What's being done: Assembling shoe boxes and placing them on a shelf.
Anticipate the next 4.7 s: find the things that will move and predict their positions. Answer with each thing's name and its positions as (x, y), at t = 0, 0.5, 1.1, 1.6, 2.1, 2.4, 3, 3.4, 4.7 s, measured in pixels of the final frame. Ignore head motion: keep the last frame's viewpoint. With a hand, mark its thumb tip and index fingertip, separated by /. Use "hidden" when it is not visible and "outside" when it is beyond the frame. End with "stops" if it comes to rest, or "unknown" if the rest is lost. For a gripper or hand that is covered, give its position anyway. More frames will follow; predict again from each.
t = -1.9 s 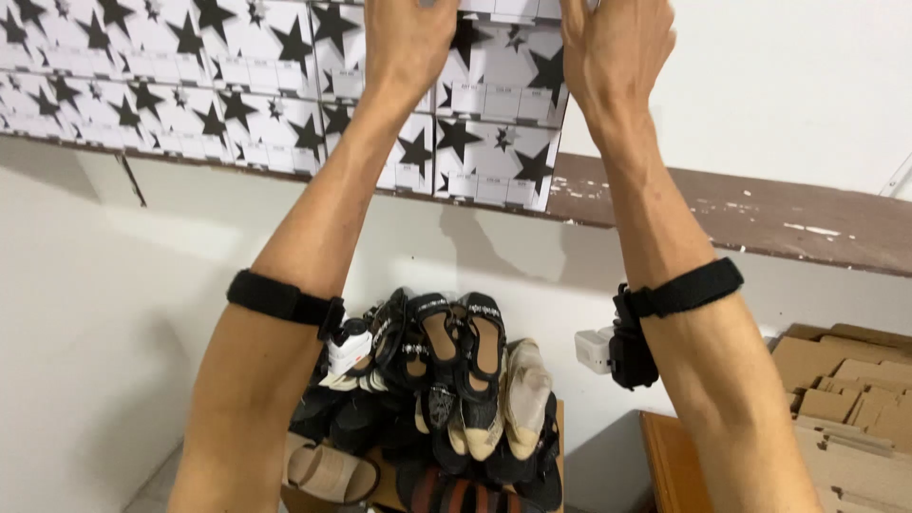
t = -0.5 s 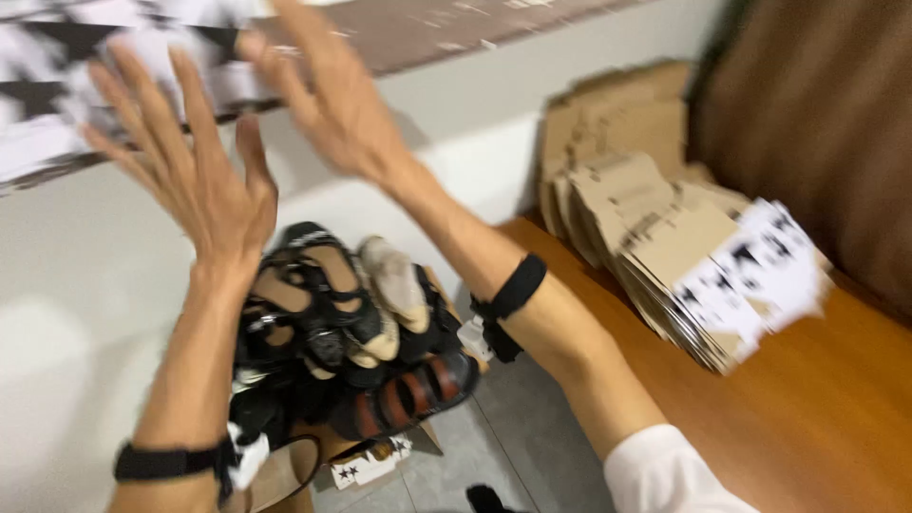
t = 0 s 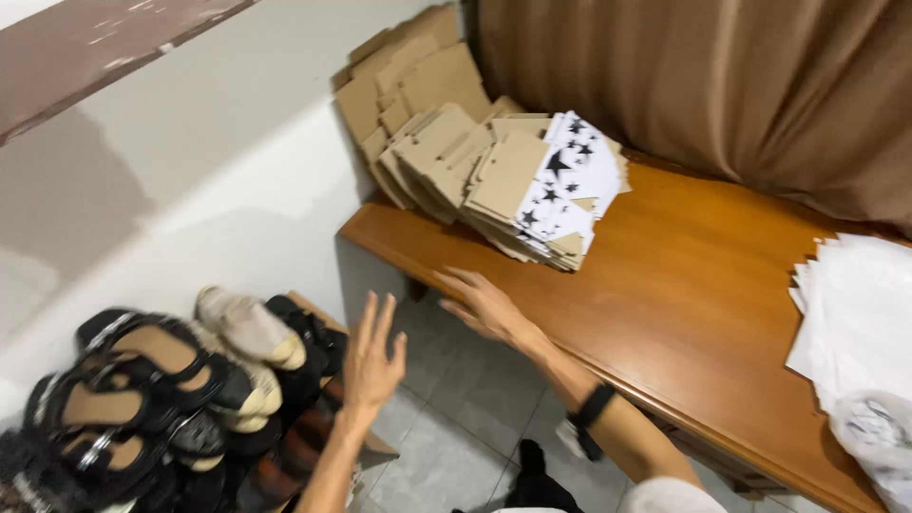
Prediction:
star-patterned shoe box: (549, 185) (549, 185) (549, 185) (564, 173) (576, 172) (621, 161) (716, 257) (718, 286) (692, 296)
left hand: (402, 335)/(389, 295) (545, 301)/(541, 279) (560, 221)/(545, 204) (560, 226)/(543, 184) (571, 202)/(564, 196) (630, 177)/(627, 170) (639, 228)/(646, 223) (674, 240)/(651, 227) (668, 271)/(668, 265)
right hand: (446, 307)/(438, 272) (651, 333)/(651, 313) (725, 302)/(722, 292) (725, 279)/(725, 274) (715, 265)/(713, 262) (723, 262)/(720, 254) (764, 287)/(765, 265) (710, 295)/(711, 285) (696, 296)/(711, 265)

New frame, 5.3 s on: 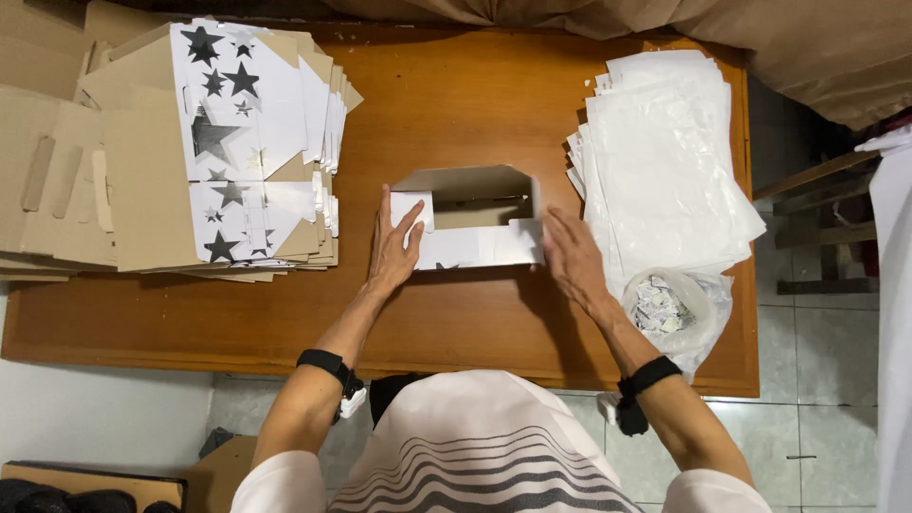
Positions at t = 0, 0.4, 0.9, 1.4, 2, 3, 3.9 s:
star-patterned shoe box: (467, 225) (467, 223) (472, 230) (468, 233) (470, 226) (468, 198) (464, 193)
left hand: (422, 225)/(423, 205) (432, 226)/(414, 196) (427, 223)/(400, 191) (436, 229)/(414, 202) (400, 206)/(383, 199) (401, 232)/(393, 219) (405, 233)/(391, 219)
right hand: (546, 238)/(543, 214) (514, 253)/(516, 223) (524, 245)/(525, 223) (501, 219)/(533, 180) (554, 190)/(557, 187) (534, 226)/(546, 211) (546, 242)/(551, 222)

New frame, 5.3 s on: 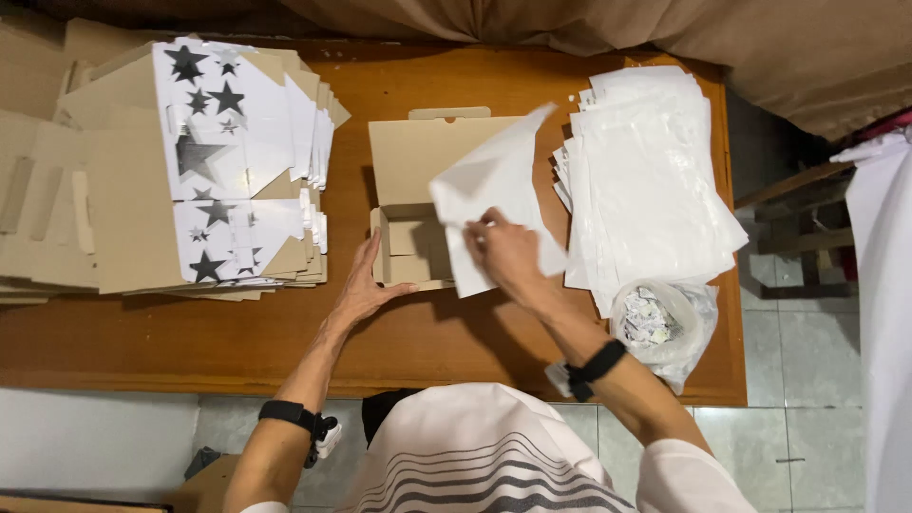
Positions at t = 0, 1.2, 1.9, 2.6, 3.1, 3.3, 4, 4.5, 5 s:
star-patterned shoe box: (435, 214) (464, 219) (457, 217) (459, 218) (459, 216) (462, 210) (460, 210) (464, 209) (460, 203)
white tissue paper sheet: (496, 202) (469, 200) (460, 199) (459, 203) (464, 207) (467, 197) stops
small silica gel packet: hidden hidden hidden hidden hidden hidden hidden (515, 237) (456, 230)
left hand: (416, 293)/(380, 228) (429, 201)/(425, 172) (409, 194)/(410, 177) (420, 206)/(414, 177) (427, 213)/(405, 171) (431, 212)/(401, 168) (426, 188)/(405, 154) (422, 190)/(406, 157) (416, 182)/(399, 153)
right hand: (469, 232)/(470, 229) (436, 245)/(434, 222) (454, 227)/(439, 203) (447, 270)/(436, 253) (471, 250)/(463, 240) (530, 235)/(525, 223) (645, 303)/(650, 294) (527, 231)/(526, 218) (517, 172)/(537, 150)

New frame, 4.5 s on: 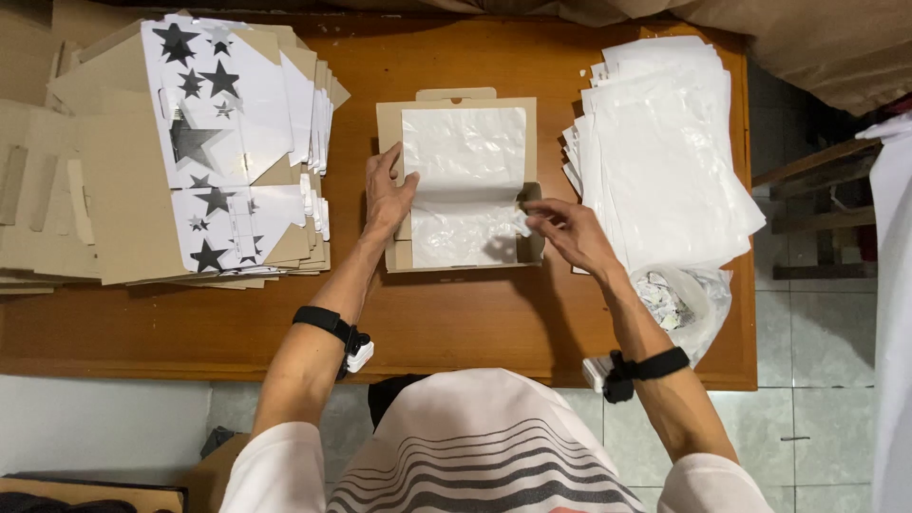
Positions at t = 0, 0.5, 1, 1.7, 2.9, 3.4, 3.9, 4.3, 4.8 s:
star-patterned shoe box: (462, 197) (457, 191) (457, 191) (457, 191) (455, 189) (458, 188) (458, 189) (457, 208) (457, 224)
white tissue paper sheet: (463, 187) (461, 184) (462, 182) (454, 211) (458, 221) (458, 221) (458, 221) (458, 221) hidden
small silica gel packet: (516, 225) (454, 219) (454, 219) hidden hidden hidden hidden hidden hidden
left hand: (416, 178)/(398, 143) (410, 170)/(391, 139) (413, 184)/(390, 145) (408, 227)/(408, 228) (395, 251)/(391, 233) (398, 258)/(392, 228) (396, 260)/(390, 228) (395, 261)/(366, 214) (399, 269)/(404, 237)
right hand: (528, 221)/(526, 206) (517, 156)/(538, 131) (514, 160)/(535, 135) (469, 227)/(469, 210) (530, 234)/(528, 219) (522, 248)/(527, 224) (538, 201)/(541, 191) (531, 189)/(528, 174) (493, 248)/(491, 225)

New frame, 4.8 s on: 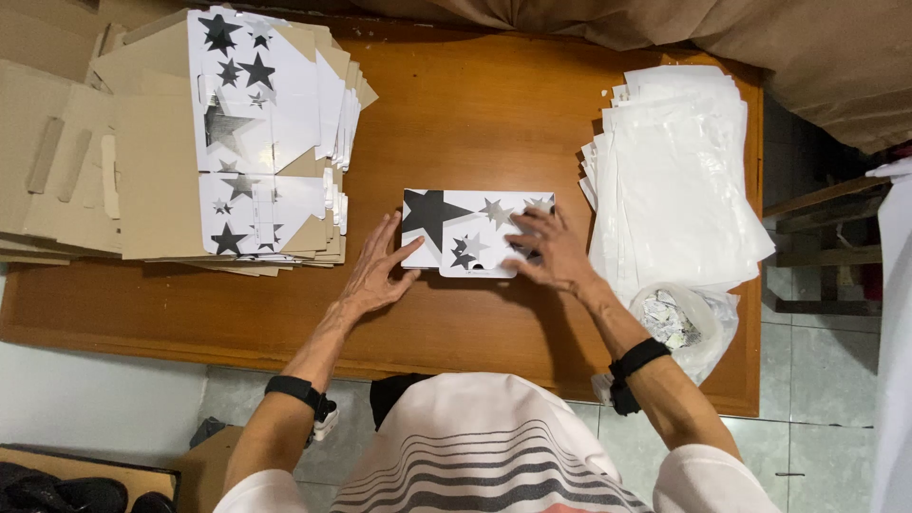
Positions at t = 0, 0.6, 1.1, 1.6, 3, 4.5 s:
star-patterned shoe box: (477, 232) (476, 231) (480, 233) (480, 234) (473, 218) (587, 85)
star-patterned shoe box: (225, 135) (225, 135) (225, 135) (225, 135) (225, 135) (246, 151)
left hand: (416, 272)/(424, 241) (451, 280)/(456, 244) (452, 284)/(462, 251) (450, 281)/(463, 253) (461, 261)/(471, 237) (290, 226)/(211, 201)
right hand: (511, 259)/(511, 236) (501, 278)/(501, 242) (503, 282)/(495, 254) (492, 287)/(479, 272) (505, 281)/(496, 251) (512, 159)/(546, 121)

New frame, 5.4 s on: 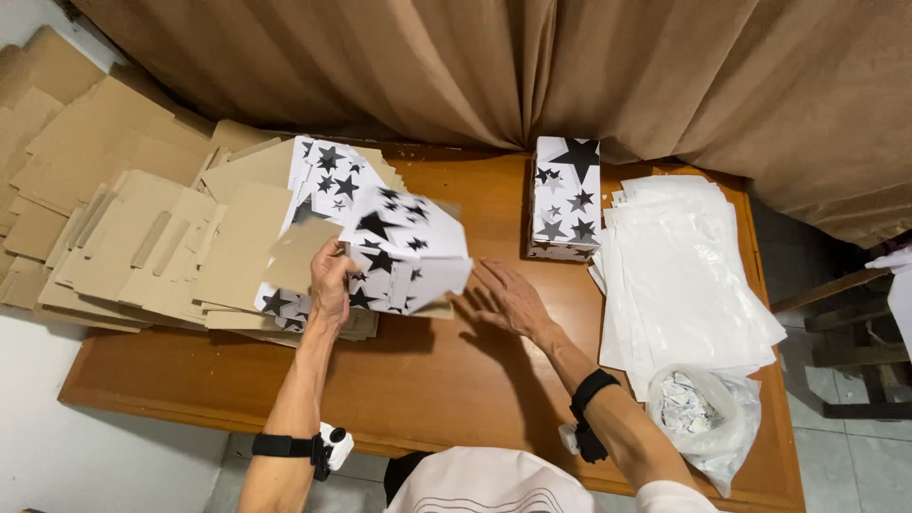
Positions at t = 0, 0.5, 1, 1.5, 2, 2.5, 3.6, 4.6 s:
star-patterned shoe box: (388, 249) (474, 287) (485, 325) (486, 325) (495, 326) (501, 317) (499, 324) (501, 328)
left hand: (353, 261)/(357, 242) (387, 276)/(391, 262) (398, 295)/(406, 295) (418, 298)/(416, 272) (426, 299)/(419, 274) (471, 341)/(459, 299) (466, 328)/(458, 303) (458, 319)/(451, 300)
right hand: (477, 315)/(477, 266) (518, 337)/(494, 314) (471, 357)/(489, 329) (472, 344)/(478, 312) (483, 340)/(485, 297) (483, 343)/(487, 292) (532, 340)/(549, 329) (546, 320)/(556, 312)

